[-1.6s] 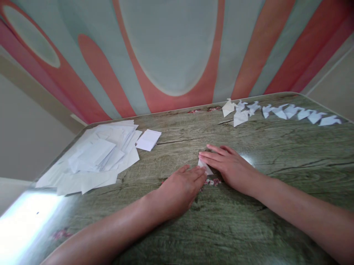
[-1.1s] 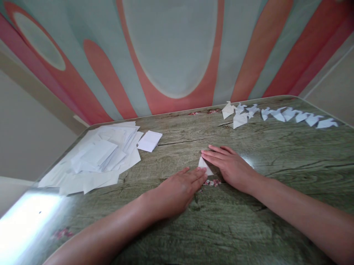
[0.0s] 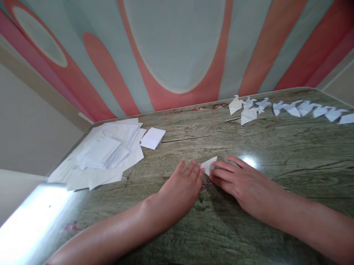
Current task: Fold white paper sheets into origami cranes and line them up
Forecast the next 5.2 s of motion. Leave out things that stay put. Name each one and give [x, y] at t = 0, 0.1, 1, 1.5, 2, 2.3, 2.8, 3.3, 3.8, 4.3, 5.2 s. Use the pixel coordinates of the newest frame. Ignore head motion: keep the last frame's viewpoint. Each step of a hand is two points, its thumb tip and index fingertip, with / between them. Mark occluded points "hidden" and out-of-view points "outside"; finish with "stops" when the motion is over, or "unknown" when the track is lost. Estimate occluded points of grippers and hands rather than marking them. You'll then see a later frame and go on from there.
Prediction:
white origami crane: [208, 166] [208, 165] [209, 177] [209, 183] [210, 177] [211, 179] [211, 177] [210, 176] [212, 194] [208, 192] [206, 188]
left hand: [198, 188]/[206, 174] [197, 187]/[205, 174] [205, 184]/[207, 183] [205, 181]/[208, 173] [204, 179]/[205, 167] [205, 178]/[208, 173] [206, 175]/[202, 178] [209, 176]/[207, 173] [219, 186]/[216, 189] [218, 181]/[214, 188] [215, 176]/[212, 179]
right hand: [223, 186]/[211, 185] [226, 185]/[214, 187] [216, 177]/[213, 163] [219, 181]/[209, 156] [220, 177]/[211, 157] [217, 178]/[212, 177] [215, 174]/[219, 176] [215, 173]/[220, 176] [217, 173]/[215, 176] [219, 174]/[214, 173] [222, 173]/[218, 176]

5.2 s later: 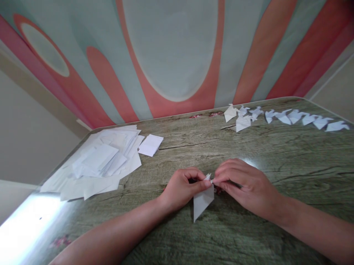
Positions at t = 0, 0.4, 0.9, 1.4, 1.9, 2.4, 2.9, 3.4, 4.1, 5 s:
white origami crane: [204, 197] [201, 195] [200, 195] [199, 197] [200, 193] [206, 180] [206, 188] [206, 197] [205, 198] [205, 193]
left hand: [212, 184]/[209, 187] [210, 180]/[208, 186] [209, 178]/[208, 183] [209, 182]/[208, 187] [209, 182]/[207, 184] [207, 184]/[206, 181] [209, 185]/[209, 184] [213, 192]/[208, 193] [211, 191]/[211, 192] [211, 185]/[209, 188]
right hand: [219, 181]/[215, 185] [217, 183]/[214, 185] [215, 181]/[215, 187] [214, 183]/[218, 191] [214, 180]/[215, 185] [211, 182]/[212, 191] [213, 178]/[209, 178] [217, 186]/[210, 185] [217, 188]/[214, 195] [218, 186]/[215, 189]

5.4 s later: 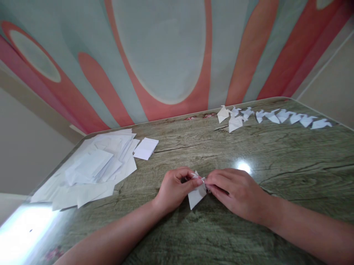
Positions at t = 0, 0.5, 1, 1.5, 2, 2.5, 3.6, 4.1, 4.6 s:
white origami crane: [197, 191] [196, 191] [198, 195] [199, 196] [200, 198] [198, 193] [203, 185] stops
right hand: [210, 186]/[208, 189] [207, 184]/[206, 183] [211, 183]/[212, 189] [207, 186]/[208, 187] [207, 183]/[210, 188] [210, 186]/[216, 196] [210, 181]/[213, 186] [210, 182]/[215, 187] [209, 184]/[216, 185]

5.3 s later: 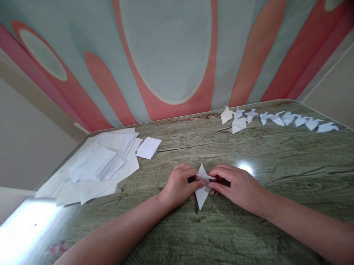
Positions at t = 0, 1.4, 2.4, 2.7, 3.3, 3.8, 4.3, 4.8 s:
left hand: [206, 183]/[202, 183] [211, 191]/[208, 191] [208, 181]/[209, 183] [205, 179]/[206, 183] [207, 181]/[204, 188] [207, 181]/[205, 185] stops
right hand: [211, 184]/[211, 182] [214, 183]/[211, 189] [213, 183]/[211, 187] [211, 184]/[212, 185] [214, 182]/[217, 189] [209, 182]/[213, 186] [211, 181]/[213, 188] [210, 185]/[214, 191]

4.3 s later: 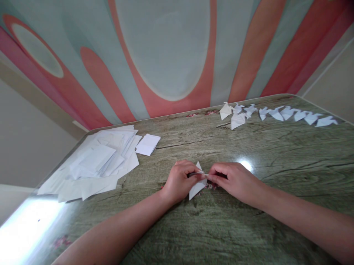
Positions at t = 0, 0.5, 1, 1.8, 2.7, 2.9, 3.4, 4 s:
white origami crane: [199, 183] [198, 184] [198, 185] [205, 180] [204, 175] [203, 174] [269, 126] [261, 122]
left hand: [204, 176]/[204, 178] [205, 177]/[205, 179] [206, 176]/[205, 180] [203, 175]/[201, 177] [198, 175]/[196, 175] [197, 174]/[195, 175] [196, 168]/[197, 170] [194, 168]/[196, 171]
right hand: [209, 176]/[212, 183] [209, 180]/[212, 185] [208, 180]/[210, 181] [210, 172]/[213, 177] [212, 173]/[216, 176] [210, 175]/[215, 175] [274, 125]/[277, 122] [266, 125]/[269, 119]

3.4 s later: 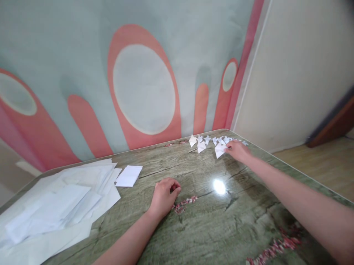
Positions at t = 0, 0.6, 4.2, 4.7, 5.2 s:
lined white paper sheet: [58, 205] [58, 205] [67, 203] [102, 164] [172, 198]
left hand: [179, 188]/[180, 190] [178, 189]/[180, 191] [94, 180]/[89, 177] [81, 156]/[84, 158] [156, 208]/[151, 180]

